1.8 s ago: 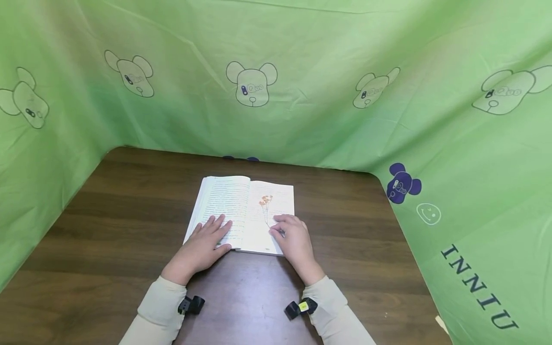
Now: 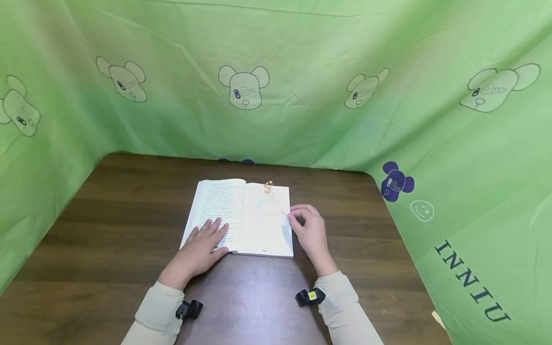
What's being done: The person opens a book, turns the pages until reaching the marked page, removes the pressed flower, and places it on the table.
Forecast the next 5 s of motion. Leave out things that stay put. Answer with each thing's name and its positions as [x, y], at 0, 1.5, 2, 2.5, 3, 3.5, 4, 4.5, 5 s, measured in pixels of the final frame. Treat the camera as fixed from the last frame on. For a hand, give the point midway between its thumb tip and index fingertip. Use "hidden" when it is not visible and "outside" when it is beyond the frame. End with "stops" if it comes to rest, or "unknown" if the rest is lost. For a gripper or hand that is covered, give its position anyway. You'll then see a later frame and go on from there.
pressed orange flower with thin stem: [272, 193] [315, 199] [313, 203] stops
right hand: [304, 216] [343, 219] [342, 223] [341, 224] [340, 225] [340, 225] [343, 221] [343, 217] [331, 211]

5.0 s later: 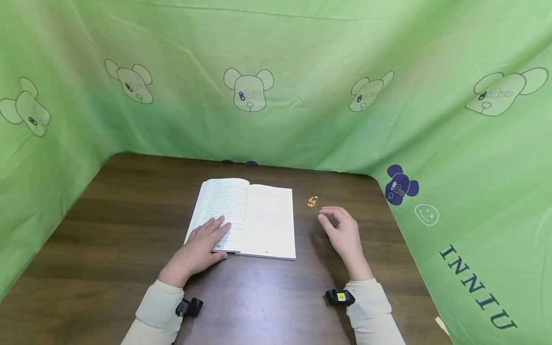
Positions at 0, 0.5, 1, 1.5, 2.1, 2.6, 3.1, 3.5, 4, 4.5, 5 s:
paperback book with colorful illustrated cover: [244, 218] [245, 218] [244, 219] [244, 219] [245, 217] [247, 214] [251, 213] [256, 212] [266, 213] stops
left hand: [242, 239] [240, 239] [241, 238] [230, 239] [235, 234] [244, 232] [253, 222] [261, 219] [274, 218] [289, 222] [296, 224]
right hand: [334, 214] [309, 220] [291, 232] [291, 236] [292, 237] [293, 238] [292, 238] [291, 229] [294, 187] [301, 179] [298, 178]

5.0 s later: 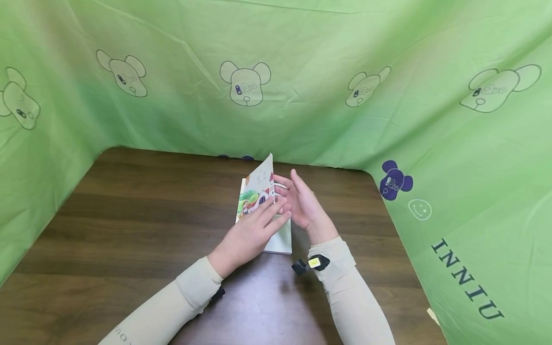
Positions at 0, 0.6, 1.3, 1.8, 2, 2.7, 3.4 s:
left hand: [293, 220] [292, 230] [277, 235] [277, 237] [277, 239] stops
right hand: [295, 174] [292, 186] [299, 191] [303, 200] [305, 204] [304, 211] [302, 219]

